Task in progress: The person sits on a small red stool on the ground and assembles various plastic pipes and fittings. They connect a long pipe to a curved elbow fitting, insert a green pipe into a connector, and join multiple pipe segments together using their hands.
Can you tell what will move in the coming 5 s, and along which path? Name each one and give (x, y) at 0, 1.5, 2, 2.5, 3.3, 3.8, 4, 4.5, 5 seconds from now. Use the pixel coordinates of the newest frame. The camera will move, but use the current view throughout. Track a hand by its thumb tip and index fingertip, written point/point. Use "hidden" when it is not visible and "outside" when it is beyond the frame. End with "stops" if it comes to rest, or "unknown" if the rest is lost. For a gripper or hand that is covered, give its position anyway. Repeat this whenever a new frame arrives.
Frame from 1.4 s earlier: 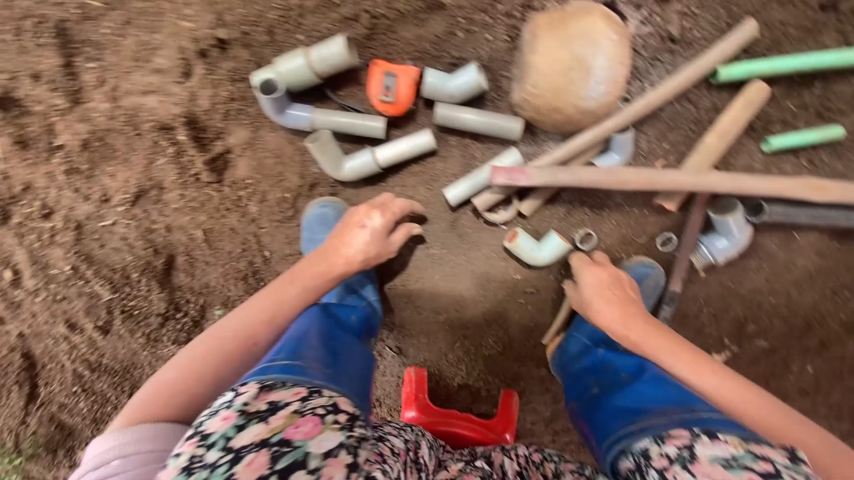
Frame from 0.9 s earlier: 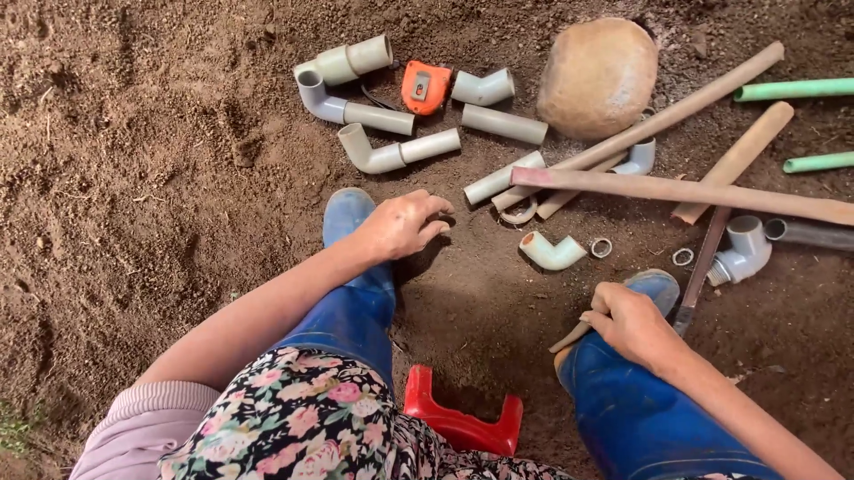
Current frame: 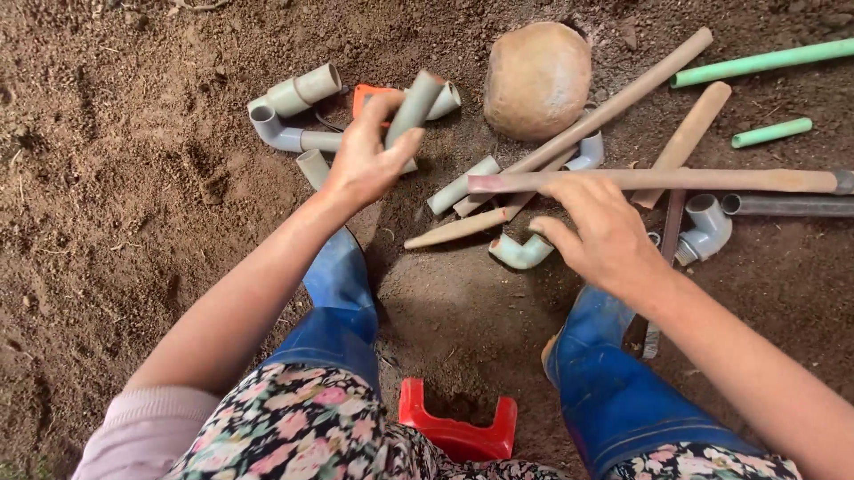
long tan hose with pink end: (667, 179) (658, 196) (662, 194) (655, 197) (647, 201) (651, 203) (645, 204) (644, 191) (629, 150)
shorter curved tan hose: (594, 120) (271, 145) (338, 166) (308, 165) (311, 183) (338, 177) (343, 178) (359, 162) (364, 137)
short gray straight pipe: (414, 109) (375, 143) stops
left hand: (417, 130)/(410, 103) (437, 199)/(437, 182) (459, 191)/(464, 173) (475, 190)/(472, 180) (460, 174)/(489, 158) (431, 159)/(451, 163) (435, 162)/(456, 170) (421, 164)/(435, 158) (435, 217)/(428, 208)
right hand: (531, 221)/(535, 184) (513, 209)/(512, 181) (507, 205)/(510, 179) (497, 208)/(507, 178) (498, 211)/(510, 188) (502, 207)/(512, 188) (500, 207)/(510, 189) (501, 191)/(510, 171) (534, 192)/(529, 172)

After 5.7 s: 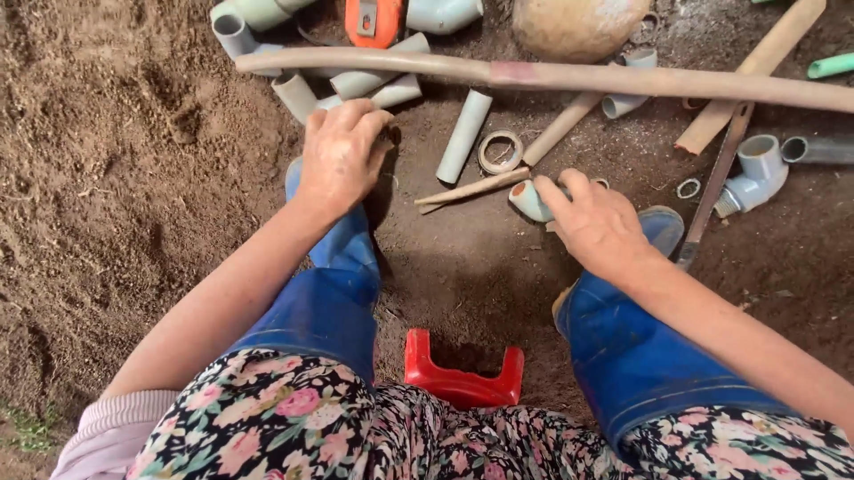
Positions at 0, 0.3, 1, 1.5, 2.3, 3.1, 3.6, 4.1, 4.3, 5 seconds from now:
long tan hose with pink end: (674, 83) (674, 83) (674, 83) (674, 83) (674, 83) (674, 83) (674, 83) (674, 83) (674, 83) (847, 104)
short green pipe: (831, 65) (831, 65) (831, 65) (831, 65) (831, 65) outside (494, 156) stops
long green pipe: outside outside outside outside outside outside outside (602, 36) (478, 70) (237, 107)
long rusty metal blade: (714, 187) (714, 187) (714, 187) (697, 212) (736, 262) stops
left hand: (383, 146)/(388, 117) (390, 136)/(384, 115) (397, 173)/(395, 158) (390, 182)/(391, 172) (394, 182)/(390, 173) (394, 186)/(390, 174) (390, 189)/(391, 183) (395, 171)/(397, 160) (382, 196)/(384, 178) (264, 105)/(281, 47)
right hand: (558, 212)/(542, 181) (530, 209)/(548, 166) (579, 132)/(590, 132) (689, 249)/(707, 246) (730, 307)/(738, 293) outside outside (754, 97)/(765, 56) (629, 115)/(626, 66) (500, 112)/(498, 94)

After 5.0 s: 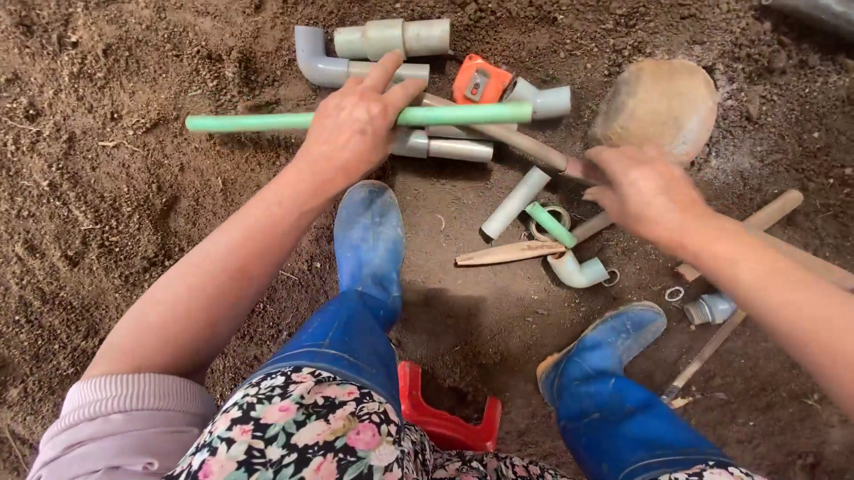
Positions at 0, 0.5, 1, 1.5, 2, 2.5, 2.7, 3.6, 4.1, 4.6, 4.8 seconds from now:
long tan hose with pink end: (787, 253) (807, 288) (736, 262) (754, 273) (746, 272) (742, 262) (740, 262) (775, 261) (770, 263) (775, 261) (768, 258)
shorter curved tan hose: (487, 128) (507, 151) (504, 160) (365, 143) (371, 152) (371, 152) (371, 152) (371, 152) (371, 152) (371, 152) (341, 137)
long green pipe: (358, 119) (430, 129) (448, 175) (362, 137) (514, 204) (548, 150) (518, 136) (528, 107) (492, 113) (445, 84) (434, 109)
left hand: (376, 123)/(415, 81) (401, 122)/(432, 95) (396, 106)/(421, 100) (363, 121)/(371, 57) (498, 207)/(519, 173) (572, 200)/(578, 170) (582, 189)/(576, 180) (408, 216)/(379, 186) (487, 127)/(517, 112) (378, 109)/(374, 137) (366, 175)/(369, 172)
right hand: (587, 195)/(585, 180) (630, 235)/(616, 192) (606, 236)/(615, 227) (615, 230)/(610, 203) (615, 246)/(613, 214) (620, 219)/(628, 193) (613, 217)/(617, 208) (627, 192)/(638, 195) (619, 202)/(631, 203) (627, 206)/(630, 187) (628, 208)/(628, 184)

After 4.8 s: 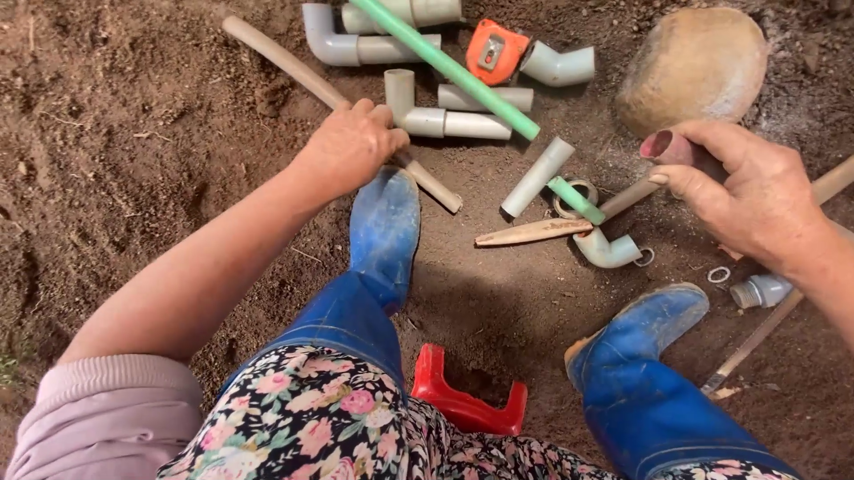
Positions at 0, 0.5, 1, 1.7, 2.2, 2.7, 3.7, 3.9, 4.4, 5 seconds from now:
long tan hose with pink end: (834, 233) (838, 238) outside (827, 235) (699, 97) (683, 120) (677, 127) (691, 137) outside (846, 242)
shorter curved tan hose: (342, 107) (372, 133) (489, 127) (489, 88) (598, 14) (532, 32) (518, 46) (514, 46) (484, 68) (405, 25)
long green pipe: (440, 61) (440, 61) (440, 61) (440, 61) (440, 61) (405, 84) (369, 130) stops
white pipe with elbow fitting: (438, 123) (438, 123) (438, 123) (438, 123) (438, 123) (438, 123) (448, 132) (471, 130) (518, 144) (527, 162)
left hand: (380, 155)/(383, 152) (393, 158)/(397, 141) (481, 149)/(532, 124) (587, 151)/(610, 147) (498, 198)/(509, 189) (425, 112)/(430, 105) (447, 138)/(453, 120) (469, 148)/(474, 117) (516, 161)/(534, 135) (539, 180)/(574, 154)
right hand: (659, 175)/(658, 149) (658, 178)/(658, 152) (645, 186)/(646, 156) (626, 188)/(639, 167) (675, 116)/(685, 101) (652, 139)/(666, 125) (648, 146)/(662, 133) (650, 159)/(660, 125) (644, 184)/(643, 144) (634, 203)/(630, 158)

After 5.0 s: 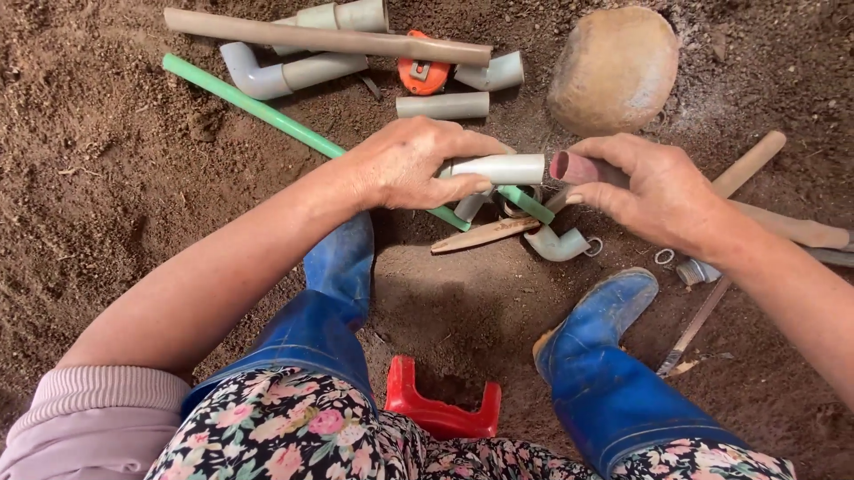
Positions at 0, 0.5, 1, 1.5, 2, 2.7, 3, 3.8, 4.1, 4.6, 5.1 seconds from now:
long tan hose with pink end: (761, 219) (760, 219) (747, 219) (738, 223) (729, 226) (752, 222) outside outside outside outside outside
white pipe with elbow fitting: (460, 169) (481, 167) (485, 171) (485, 173) (486, 180) (503, 162) (597, 125) hidden hidden hidden hidden
left hand: (479, 184)/(511, 156) (500, 186)/(522, 157) (502, 187)/(520, 151) (493, 196)/(527, 158) (502, 201)/(539, 163) (516, 194)/(558, 150) (563, 153)/(590, 101) unknown
right hand: (574, 197)/(567, 155) (570, 205)/(569, 157) (562, 205)/(569, 158) (556, 207)/(561, 166) (560, 214)/(564, 184) (568, 207)/(580, 176) (612, 165)/(645, 129) unknown

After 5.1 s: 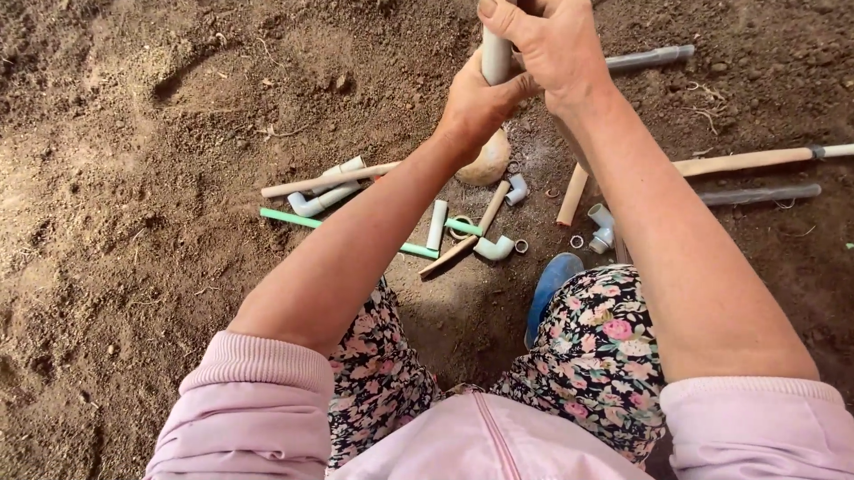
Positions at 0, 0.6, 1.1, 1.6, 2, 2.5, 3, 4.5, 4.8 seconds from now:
long tan hose with pink end: (687, 168) (599, 164) (694, 180) (688, 178) (692, 180) (683, 175) (678, 182) (632, 168) (631, 171)
white pipe with elbow fitting: (496, 47) (457, 20) outside outside outside outside outside outside outside
left hand: (546, 77)/(522, 65) (505, 37)/(490, 26) outside outside outside (440, 1)/outside (432, 4)/(431, 7) (425, 10)/(424, 0) (429, 17)/(427, 6)
right hand: (479, 3)/outside (496, 33)/(481, 19) (481, 46)/(465, 40) (470, 46)/(459, 27) (478, 47)/(465, 28) (478, 56)/(466, 32) (469, 56)/(461, 40) (453, 49)/(468, 38) (454, 52)/(472, 45)

